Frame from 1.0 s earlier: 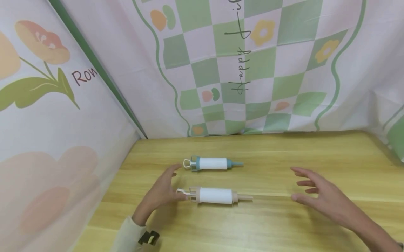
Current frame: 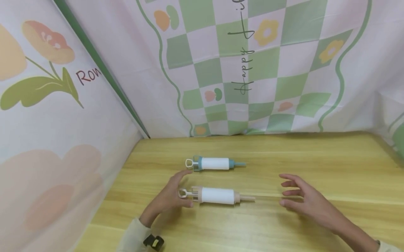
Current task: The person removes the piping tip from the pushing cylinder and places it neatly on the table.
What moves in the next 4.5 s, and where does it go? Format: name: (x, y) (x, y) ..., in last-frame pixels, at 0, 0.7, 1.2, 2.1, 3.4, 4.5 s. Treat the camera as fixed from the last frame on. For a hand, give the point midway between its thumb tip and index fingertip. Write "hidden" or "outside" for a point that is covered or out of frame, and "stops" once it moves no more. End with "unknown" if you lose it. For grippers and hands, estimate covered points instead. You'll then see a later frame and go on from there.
left hand: (201, 187) (203, 190) (206, 190) (206, 190) (209, 190) (209, 195)
right hand: (288, 187) (278, 192) (270, 194) (256, 193) (245, 192) (242, 198)

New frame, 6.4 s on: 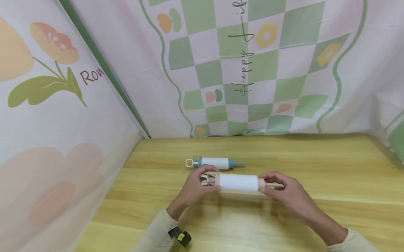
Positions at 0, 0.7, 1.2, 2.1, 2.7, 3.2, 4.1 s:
right hand: (268, 182) (271, 178) (270, 180) (270, 179) (269, 178) (268, 180) (272, 170)

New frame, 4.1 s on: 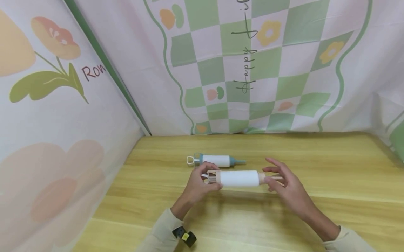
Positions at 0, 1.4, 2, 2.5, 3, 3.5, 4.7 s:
right hand: (274, 168) (271, 178) (276, 169) (274, 174) stops

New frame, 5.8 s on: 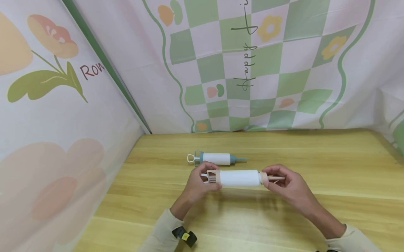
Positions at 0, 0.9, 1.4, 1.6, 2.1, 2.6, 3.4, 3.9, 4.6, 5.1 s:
white piping cylinder with pink plunger end: (236, 178) (234, 179) (234, 179) (234, 178) (233, 177) (233, 175) (224, 179) (213, 183) (208, 188) (207, 189)
left hand: (228, 177) (227, 178) (227, 178) (226, 178) (225, 177) (223, 175) (215, 179) (206, 184) (201, 189) (201, 190)

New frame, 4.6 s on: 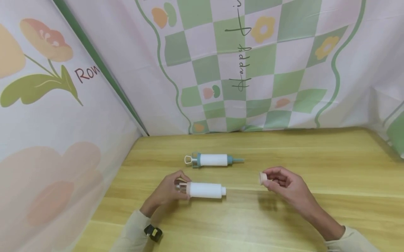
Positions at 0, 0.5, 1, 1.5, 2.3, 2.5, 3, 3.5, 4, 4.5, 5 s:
left hand: (198, 190) (198, 192) (197, 188) (196, 186) (204, 177) (208, 176) (212, 172) (231, 170) (247, 176) (258, 179) (266, 180)

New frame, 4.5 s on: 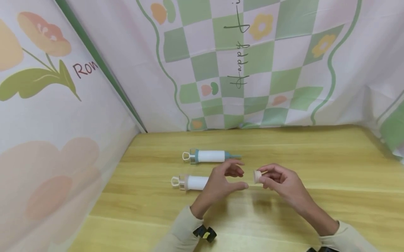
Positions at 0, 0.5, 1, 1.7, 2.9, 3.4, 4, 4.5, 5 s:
left hand: (255, 174) (263, 176) (263, 177) (263, 174) (264, 175) (263, 174) stops
right hand: (268, 174) (266, 174) (266, 174) (273, 175) (276, 175) (272, 174) (270, 174) (268, 170) (265, 171)

